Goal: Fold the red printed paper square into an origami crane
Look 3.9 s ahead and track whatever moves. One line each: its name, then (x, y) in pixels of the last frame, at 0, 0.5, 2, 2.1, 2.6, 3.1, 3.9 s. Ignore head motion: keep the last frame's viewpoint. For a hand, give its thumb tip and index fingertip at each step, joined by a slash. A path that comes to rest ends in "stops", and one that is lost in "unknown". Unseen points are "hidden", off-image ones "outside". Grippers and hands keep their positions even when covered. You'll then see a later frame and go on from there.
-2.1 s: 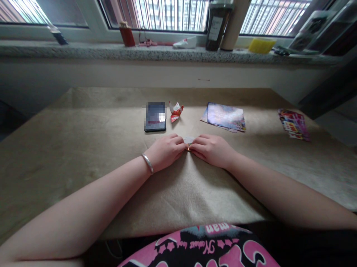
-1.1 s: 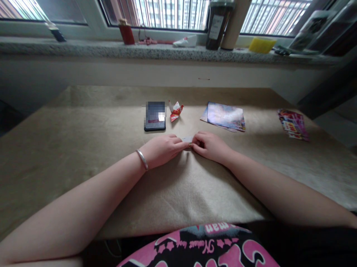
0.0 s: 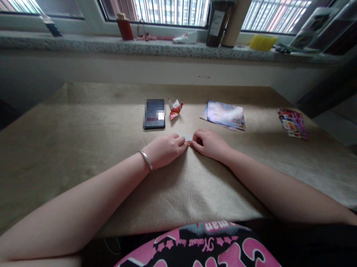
right hand: (192, 143)/(195, 144) (193, 144)/(193, 143) (203, 146)/(199, 148) (203, 146)/(200, 148) (202, 146)/(199, 148) stops

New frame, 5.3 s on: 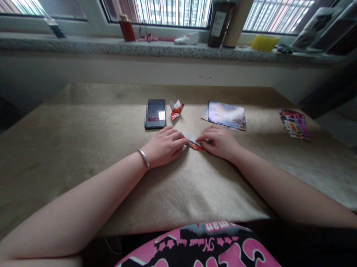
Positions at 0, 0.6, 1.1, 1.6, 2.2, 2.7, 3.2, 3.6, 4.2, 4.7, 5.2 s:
left hand: (183, 148)/(189, 144) (181, 148)/(190, 144) (184, 149)/(189, 146) (190, 158)/(188, 144) (179, 151)/(187, 144) (180, 145)/(184, 147) (185, 147)/(180, 148) (185, 147)/(180, 148) (182, 146)/(181, 147) (183, 145)/(184, 146) (184, 146)/(185, 146)
right hand: (201, 143)/(196, 144) (199, 144)/(195, 145) (196, 147)/(192, 146) (195, 149)/(192, 147) (197, 148)/(193, 146) (196, 147)/(193, 146) (194, 148)/(191, 147) (190, 148)/(190, 149) (191, 144)/(193, 146) (192, 142)/(193, 144) (193, 144)/(192, 143)

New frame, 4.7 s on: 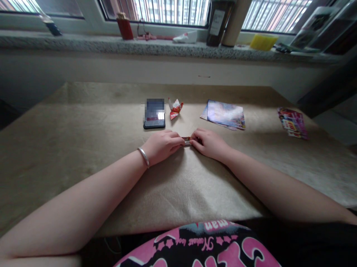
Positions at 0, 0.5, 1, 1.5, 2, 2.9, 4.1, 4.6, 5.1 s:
left hand: (182, 145)/(183, 145) (183, 145)/(184, 145) (183, 145)/(184, 146) (184, 146)/(187, 146) (184, 145)/(186, 146) (175, 147)/(179, 150) (182, 146)/(187, 146) (184, 144)/(186, 136) (185, 141)/(185, 138)
right hand: (191, 142)/(193, 143) (192, 143)/(191, 143) (192, 144)/(191, 145) (192, 143)/(192, 145) (192, 145)/(191, 146) (200, 145)/(196, 148) (195, 145)/(193, 145) (190, 145)/(191, 143) (190, 140)/(191, 141)

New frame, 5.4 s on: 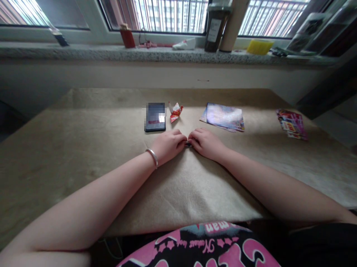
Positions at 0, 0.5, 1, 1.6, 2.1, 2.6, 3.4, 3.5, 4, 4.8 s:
left hand: (186, 142)/(185, 142) (185, 140)/(184, 140) (184, 141)/(183, 140) (186, 143)/(185, 142) (185, 144)/(182, 146) (185, 145)/(182, 147) (183, 145)/(180, 147) (182, 144)/(181, 144) (181, 142)/(185, 144) (182, 144)/(186, 144)
right hand: (190, 140)/(189, 142) (190, 139)/(190, 140) (190, 140)/(190, 140) (190, 144)/(192, 143) (189, 145)/(191, 145) (191, 144)/(193, 146) (199, 143)/(199, 144) (198, 143)/(196, 143) (194, 143)/(192, 143) (190, 144)/(190, 143)

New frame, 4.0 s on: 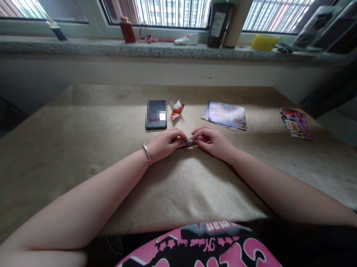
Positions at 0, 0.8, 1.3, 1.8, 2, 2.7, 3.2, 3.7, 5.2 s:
left hand: (183, 140)/(187, 142) (184, 142)/(187, 142) (182, 143)/(190, 143) (180, 144)/(191, 143) (181, 147)/(190, 144) (187, 148)/(192, 145) (185, 153)/(191, 145) (186, 157)/(193, 145) (187, 155)/(190, 147)
right hand: (197, 141)/(194, 141) (192, 142)/(192, 141) (193, 142)/(193, 144) (191, 147)/(192, 146) (193, 146)/(194, 144) (196, 147)/(197, 147) (195, 144)/(193, 144) (195, 145)/(193, 142) (197, 151)/(194, 150)

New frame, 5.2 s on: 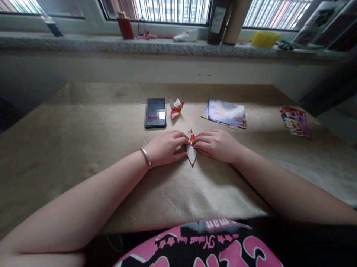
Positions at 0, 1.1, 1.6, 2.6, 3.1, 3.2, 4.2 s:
left hand: (187, 154)/(190, 146) (188, 149)/(185, 148) (188, 147)/(184, 146) (188, 146)/(186, 144) (187, 141)/(184, 144) (187, 141)/(183, 143) (187, 144)/(186, 143)
right hand: (197, 150)/(194, 149) (197, 148)/(194, 150) (196, 148)/(193, 149) (194, 146)/(192, 146) (191, 142)/(194, 144) stops

